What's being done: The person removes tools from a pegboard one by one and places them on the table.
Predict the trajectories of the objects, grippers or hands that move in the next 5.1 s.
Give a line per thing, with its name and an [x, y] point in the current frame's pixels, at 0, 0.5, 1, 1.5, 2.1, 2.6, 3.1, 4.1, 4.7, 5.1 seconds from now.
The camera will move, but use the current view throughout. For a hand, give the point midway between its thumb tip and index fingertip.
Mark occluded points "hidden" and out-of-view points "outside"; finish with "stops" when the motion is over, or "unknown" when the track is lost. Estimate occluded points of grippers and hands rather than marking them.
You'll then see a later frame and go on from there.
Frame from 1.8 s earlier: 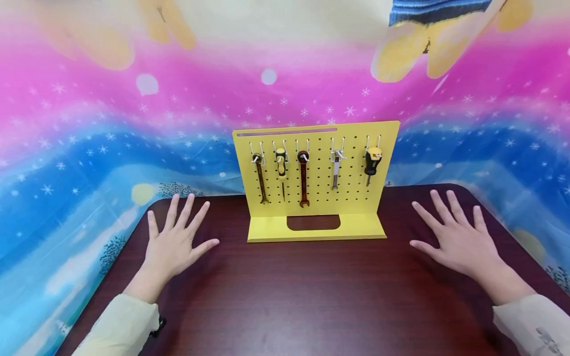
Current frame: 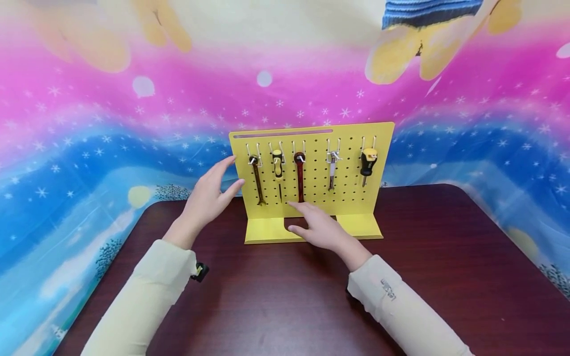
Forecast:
gold combination wrench: [258, 182] [258, 182] [258, 182] [258, 183] [259, 190] [257, 190] [257, 194] [254, 198] [253, 208] [257, 217]
left hand: [242, 168] [252, 160] [255, 158] [256, 162] [258, 161] [259, 161] [259, 163] [255, 165] [253, 176] [259, 185]
right hand: [290, 214] [272, 204] [269, 204] [265, 204] [265, 213] [264, 216] [263, 221] [260, 228] [260, 242] [266, 256]

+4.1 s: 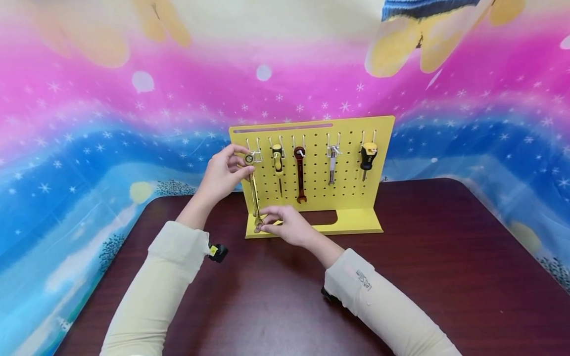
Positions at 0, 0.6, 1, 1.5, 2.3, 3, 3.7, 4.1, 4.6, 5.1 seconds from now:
gold combination wrench: [254, 193] [253, 203] [257, 211] [262, 224] [264, 254] [262, 273] [263, 278] stops
left hand: [255, 161] [253, 171] [259, 180] [264, 193] [266, 224] [267, 244] [268, 250] [268, 251] [269, 251] [267, 241]
right hand: [261, 223] [261, 237] [266, 251] [271, 267] [275, 293] [273, 311] [273, 315] [272, 315] [272, 316] [276, 302]

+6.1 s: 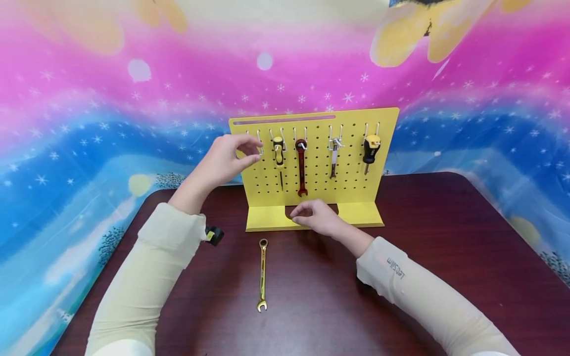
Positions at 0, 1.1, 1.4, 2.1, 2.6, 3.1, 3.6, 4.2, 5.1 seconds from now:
long yellow and black screwdriver: [280, 162] [280, 162] [278, 163] [277, 168] [280, 171] [278, 175] [277, 177] [279, 182] [282, 206]
left hand: [265, 153] [280, 137] [281, 138] [282, 140] [283, 141] [281, 144] [280, 145] [281, 151] [287, 175]
right hand: [295, 219] [287, 193] [283, 193] [278, 201] [284, 203] [282, 210] [280, 215] [283, 224] [288, 253]

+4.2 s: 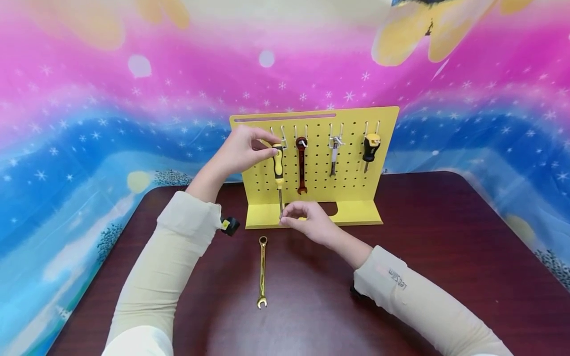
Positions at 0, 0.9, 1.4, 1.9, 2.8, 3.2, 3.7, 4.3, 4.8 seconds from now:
long yellow and black screwdriver: [280, 180] [284, 204] [285, 220] [284, 232] [284, 254] [284, 260] [284, 261] [282, 267] [282, 267]
left hand: [282, 148] [288, 172] [286, 189] [286, 201] [285, 225] [285, 232] [286, 233] [285, 234] [282, 225]
right hand: [284, 221] [288, 250] [293, 264] [292, 276] [293, 296] [291, 300] [292, 302] [296, 300] [309, 276]

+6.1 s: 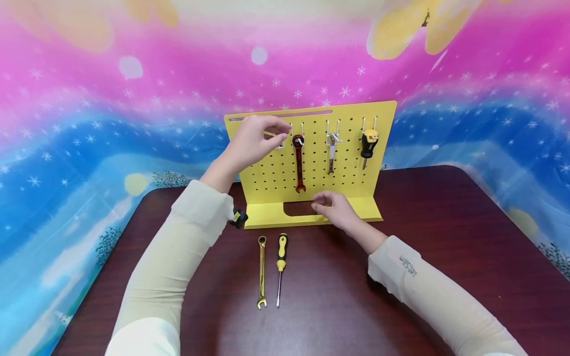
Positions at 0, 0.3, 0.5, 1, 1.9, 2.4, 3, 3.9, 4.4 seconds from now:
red combination wrench: [299, 163] [299, 163] [299, 163] [299, 165] [301, 174] [302, 177] [303, 183] [304, 185] [305, 195]
left hand: [291, 133] [296, 130] [298, 133] [301, 135] [303, 138] [304, 141] [305, 144] [306, 144] [305, 154]
right hand: [315, 203] [314, 193] [312, 191] [308, 191] [308, 204] [310, 210] [311, 218] [312, 224] [315, 236]

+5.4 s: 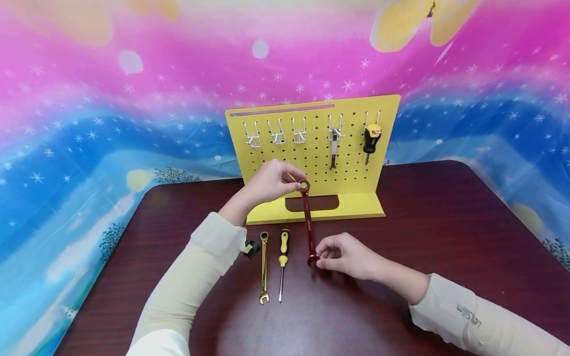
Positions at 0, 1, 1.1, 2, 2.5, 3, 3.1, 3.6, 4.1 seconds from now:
red combination wrench: [309, 223] [309, 252] [309, 255] [308, 261] [309, 261] [310, 265] stops
left hand: [307, 183] [305, 215] [305, 217] [305, 223] [306, 224] [307, 228] [307, 228] [307, 216] [311, 173]
right hand: [320, 265] [326, 295] [326, 296] [325, 300] [324, 299] [324, 302] [324, 302] [329, 285] [338, 241]

